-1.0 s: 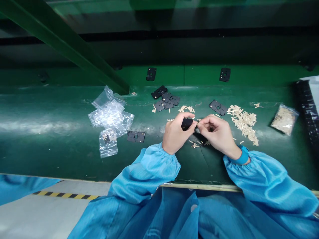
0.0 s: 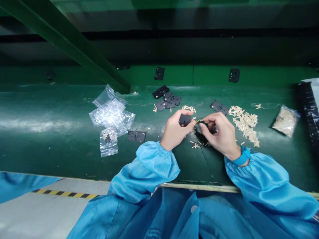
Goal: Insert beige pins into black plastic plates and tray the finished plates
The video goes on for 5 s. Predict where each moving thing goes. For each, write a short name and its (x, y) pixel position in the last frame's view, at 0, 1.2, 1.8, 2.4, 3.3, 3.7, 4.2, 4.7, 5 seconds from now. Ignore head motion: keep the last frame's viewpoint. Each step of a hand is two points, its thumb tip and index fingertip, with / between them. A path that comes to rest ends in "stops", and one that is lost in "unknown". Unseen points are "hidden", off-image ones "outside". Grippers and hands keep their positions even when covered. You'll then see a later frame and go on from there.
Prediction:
black plastic plate: (185, 119) (184, 121) (189, 129) (187, 120) (190, 119) stops
left hand: (194, 123)/(193, 115) (193, 120)/(191, 112) (203, 133)/(196, 119) (192, 117)/(191, 114) (193, 118)/(187, 117) stops
right hand: (201, 125)/(202, 122) (207, 115)/(206, 119) (203, 127)/(205, 136) (203, 124)/(206, 124) (200, 128)/(203, 129) stops

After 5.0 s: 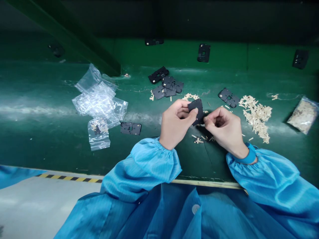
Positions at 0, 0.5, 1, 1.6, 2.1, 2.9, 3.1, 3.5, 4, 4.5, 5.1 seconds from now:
left hand: (199, 110)/(194, 108) (200, 111)/(195, 108) (196, 105)/(190, 103) (197, 107)/(191, 106) (199, 108)/(192, 107) (201, 107)/(192, 110) stops
right hand: (203, 120)/(208, 122) (203, 119)/(207, 122) (212, 111)/(212, 121) (210, 115)/(211, 121) (208, 118)/(211, 123) (209, 120)/(210, 128) (208, 123)/(207, 125) (210, 124)/(209, 127) (210, 118)/(208, 123) (210, 120)/(204, 119) (200, 125)/(203, 121)

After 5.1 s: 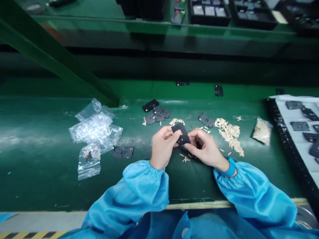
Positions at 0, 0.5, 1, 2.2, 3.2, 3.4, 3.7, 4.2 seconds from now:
black plastic plate: (180, 134) (215, 92) (215, 92) (215, 92) (215, 92) (215, 92) (222, 90) (236, 92)
black plastic plate: (182, 83) (182, 83) (183, 79) (172, 132) (190, 141) (191, 143) (192, 143) (192, 147)
left hand: (183, 129)/(179, 131) (180, 126)/(182, 126) (179, 125)/(181, 127) (174, 123)/(176, 124) (195, 147)/(191, 142) (194, 148)/(190, 143) (194, 147)/(190, 142) (194, 151)/(191, 147)
right hand: (185, 144)/(188, 141) (206, 91)/(207, 93) (191, 84)/(192, 87) (198, 150)/(195, 146) (196, 148)/(197, 147) (207, 127)/(205, 128) (225, 97)/(220, 99) (205, 138)/(201, 139)

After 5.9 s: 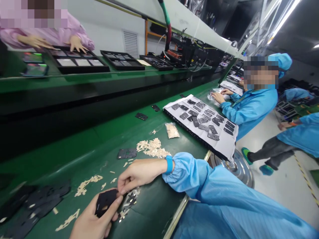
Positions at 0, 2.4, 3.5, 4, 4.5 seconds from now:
black plastic plate: (107, 202) (91, 215) (95, 203) (99, 206) (97, 204)
left hand: (127, 193)/(118, 192) (108, 198)/(101, 195) (108, 193)/(103, 192) (109, 196)/(100, 191) (110, 196)/(102, 191)
right hand: (121, 197)/(122, 195) (106, 193)/(117, 188) (107, 202)/(116, 195) (110, 195)/(118, 193) (114, 195)/(120, 194)

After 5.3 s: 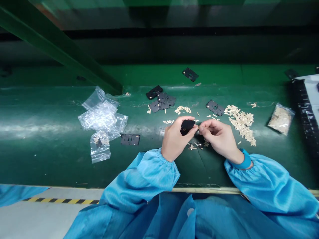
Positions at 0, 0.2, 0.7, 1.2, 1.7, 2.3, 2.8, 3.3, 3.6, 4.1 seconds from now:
black plastic plate: (187, 127) (187, 126) (185, 124) (186, 125) (186, 124) (186, 125) (184, 123) (184, 126) (190, 134) (191, 135)
left hand: (195, 128)/(193, 119) (194, 128)/(193, 120) (192, 127)/(192, 118) (194, 129)/(194, 120) (194, 129)/(194, 119) (196, 129)/(193, 120) (195, 127)/(192, 119) (194, 126)/(191, 118) (198, 135)/(194, 126) (202, 138)/(195, 129)
right hand: (199, 128)/(200, 131) (198, 129)/(199, 131) (201, 130)/(201, 130) (198, 129)/(199, 131) (200, 130)/(198, 130) (200, 131)/(199, 132) (200, 131)/(196, 131) (214, 118)/(213, 121) (208, 122)/(207, 121) (203, 138)/(203, 142)

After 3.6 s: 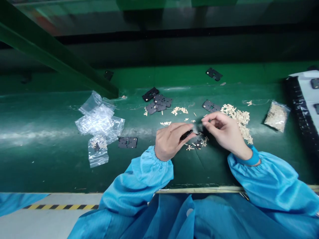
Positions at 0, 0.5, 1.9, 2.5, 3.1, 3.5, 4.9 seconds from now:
black plastic plate: (186, 134) (187, 136) (188, 123) stops
left hand: (195, 135)/(191, 126) (199, 139)/(192, 129) (190, 124)/(189, 123) stops
right hand: (205, 122)/(203, 121) (199, 138)/(199, 142) (198, 130)/(202, 132) (197, 131)/(200, 132) (196, 131)/(201, 132) (195, 131)/(201, 132) (199, 128)/(201, 132)

